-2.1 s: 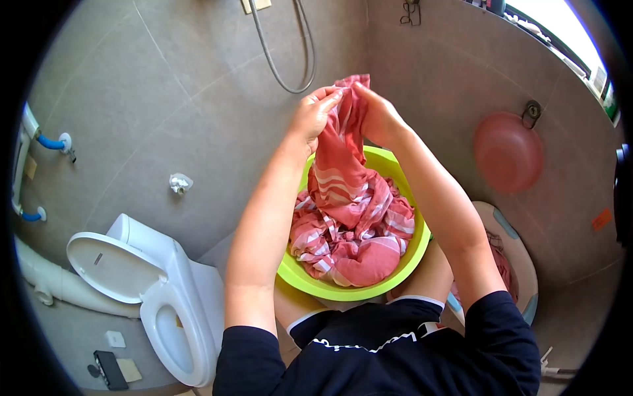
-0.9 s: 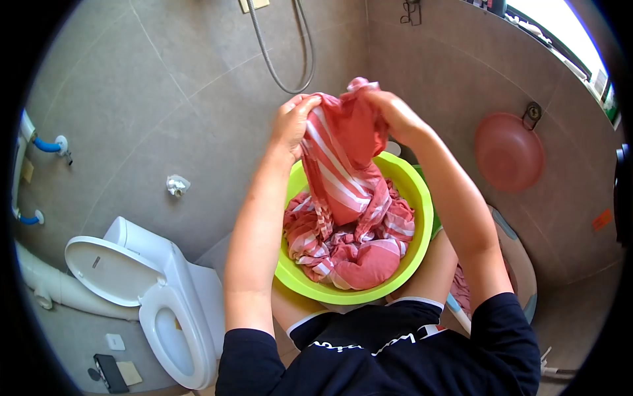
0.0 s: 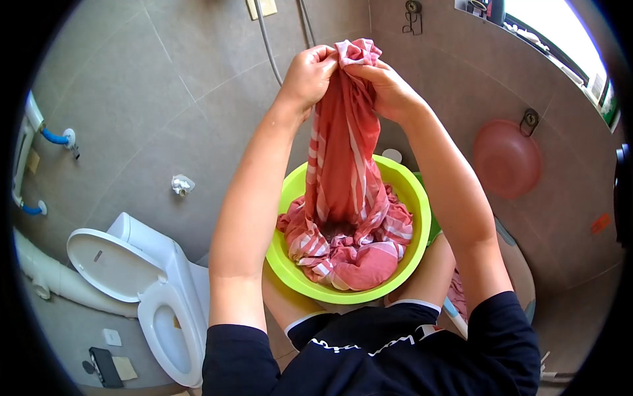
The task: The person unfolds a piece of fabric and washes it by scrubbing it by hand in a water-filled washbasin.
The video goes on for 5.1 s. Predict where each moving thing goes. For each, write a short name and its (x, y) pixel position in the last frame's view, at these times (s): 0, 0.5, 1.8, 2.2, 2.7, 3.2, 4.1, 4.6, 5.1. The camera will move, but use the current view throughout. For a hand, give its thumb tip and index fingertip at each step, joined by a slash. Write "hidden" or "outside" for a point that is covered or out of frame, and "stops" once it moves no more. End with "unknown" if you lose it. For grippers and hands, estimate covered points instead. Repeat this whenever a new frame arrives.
pink and white striped fabric: (345, 188) (351, 195) (354, 193) (351, 201) (360, 216) (354, 206) (355, 207) (360, 211) (352, 181)
left hand: (340, 51)/(349, 58) (323, 132)/(327, 141) (316, 102)/(320, 107) (343, 79)/(346, 90) (352, 167)/(356, 170) (363, 85)/(356, 95) (357, 102)/(350, 110) (348, 155)/(349, 164) (338, 61)/(338, 62)
right hand: (347, 62)/(338, 54) (369, 96)/(368, 87) (383, 79)/(382, 77) (346, 95)/(344, 90) (384, 133)/(389, 123) (364, 110)/(362, 103) (358, 128)/(361, 120) (385, 130)/(378, 120) (414, 85)/(403, 79)

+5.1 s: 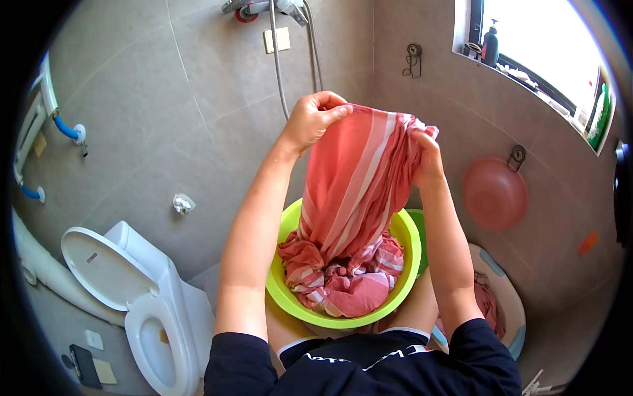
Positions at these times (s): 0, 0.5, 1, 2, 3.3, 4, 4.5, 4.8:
pink and white striped fabric: (352, 213) (354, 234) (350, 218) (356, 235) (357, 238) (359, 221) (353, 228) (356, 228)
left hand: (347, 106)/(347, 107) (357, 149)/(355, 157) (356, 103)/(351, 110) (358, 146)/(355, 150) (359, 184)/(359, 182) (367, 108)/(362, 118) (362, 149)/(360, 144) (349, 153)/(348, 148)
right hand: (410, 130)/(401, 124) (368, 155)/(364, 138) (378, 145)/(375, 130) (368, 160)/(365, 143) (378, 163)/(375, 148) (398, 138)/(389, 125) (381, 140)/(374, 136) (391, 150)/(384, 142)

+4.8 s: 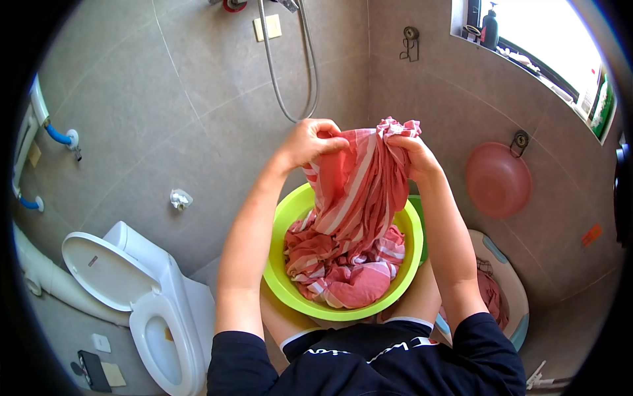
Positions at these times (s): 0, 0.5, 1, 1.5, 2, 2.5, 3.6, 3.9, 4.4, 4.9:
pink and white striped fabric: (354, 218) (352, 219) (353, 218) (350, 218) (352, 221) (349, 218) (344, 218) (344, 230) (347, 214) (351, 230)
left hand: (344, 139)/(343, 134) (352, 111)/(347, 107) (329, 128)/(324, 140) (364, 98)/(356, 107) (335, 152)/(337, 156) (373, 94)/(365, 101) (368, 109)/(365, 114) (349, 157)/(344, 161) (328, 109)/(324, 125) (368, 131)/(367, 137)
right hand: (388, 135)/(381, 127) (363, 132)/(365, 124) (393, 133)/(389, 130) (364, 129)/(361, 111) (389, 131)/(385, 115) (382, 119)/(372, 109) (380, 123)/(372, 114) (364, 152)/(360, 134) (400, 138)/(400, 118) (372, 151)/(371, 131)

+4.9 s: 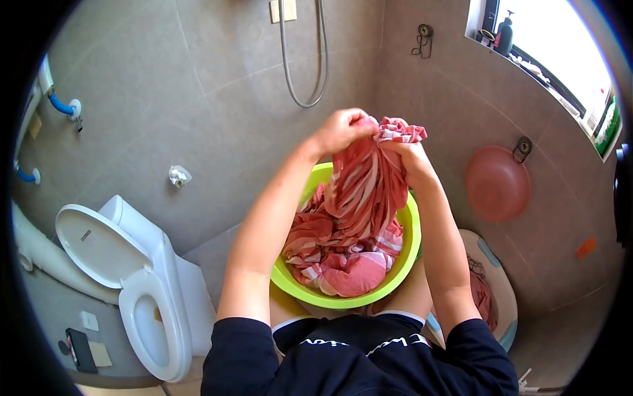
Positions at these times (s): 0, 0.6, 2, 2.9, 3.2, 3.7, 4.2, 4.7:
pink and white striped fabric: (353, 216) (355, 210) (348, 199) (338, 151) (351, 196) (348, 207) (346, 192) (351, 181)
left hand: (379, 118)/(377, 125) (317, 142)/(319, 143) (379, 68)/(378, 74) (292, 115)/(335, 112) (305, 180)/(345, 180) (330, 135)/(342, 128) (308, 145)/(331, 145) (328, 170)/(334, 171)
right hand: (381, 138)/(381, 118) (403, 128)/(406, 116) (387, 99)/(380, 88) outside (367, 57)/(376, 58) (410, 127)/(407, 127) (419, 122)/(421, 121) (372, 51)/(375, 48)

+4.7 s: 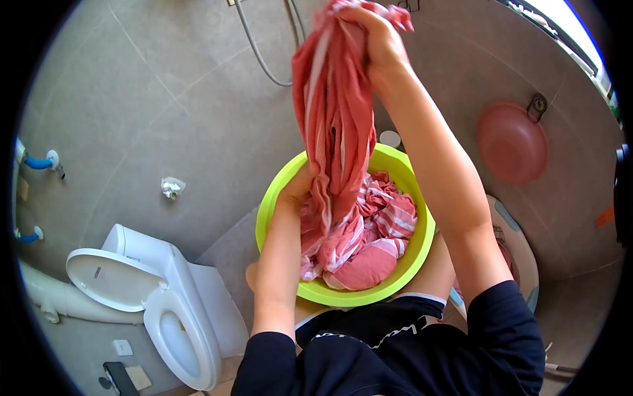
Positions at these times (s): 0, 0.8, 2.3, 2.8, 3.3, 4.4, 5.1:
pink and white striped fabric: (344, 173) (339, 223) (344, 233) (340, 230) (344, 233) (342, 220) (344, 232)
left hand: (318, 160)/(327, 156) (349, 226)/(314, 203) (351, 231)/(348, 217) (351, 224)/(340, 203) (350, 228)/(331, 207) (318, 180)/(306, 165) (326, 196)/(321, 188)
right hand: (339, 9)/(344, 5) (320, 198)/(317, 177) (332, 208)/(330, 199) (337, 183)/(343, 174) (333, 179)/(340, 175) (364, 165)/(361, 138) (346, 176)/(346, 172)

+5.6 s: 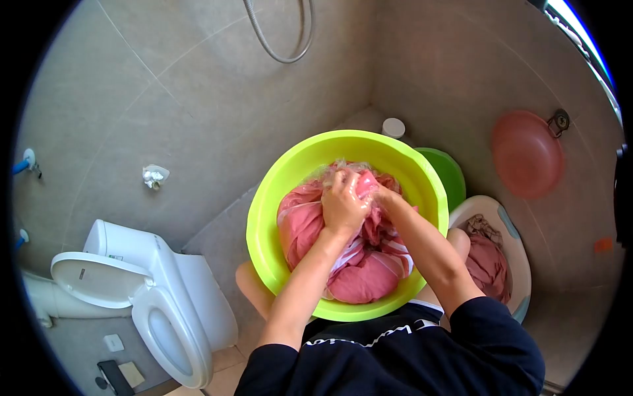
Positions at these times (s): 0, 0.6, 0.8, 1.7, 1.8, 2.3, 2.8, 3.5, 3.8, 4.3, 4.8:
left hand: (371, 186)/(359, 173) (350, 215)/(330, 183) (343, 209)/(337, 192) (340, 167)/(332, 168) (320, 172)/(314, 171) (356, 227)/(338, 208) (329, 198)/(325, 187) (365, 236)/(345, 228) (359, 231)/(341, 224) (360, 231)/(345, 225) (362, 234)/(348, 219)
right hand: (347, 184)/(338, 177) (350, 199)/(349, 167) (349, 201)/(350, 184) (344, 180)/(342, 177) (347, 184)/(356, 187) (334, 197)/(339, 176) (367, 201)/(364, 168) (334, 204)/(338, 184) (337, 176)/(337, 165) (339, 199)/(344, 194) (352, 222)/(343, 204)

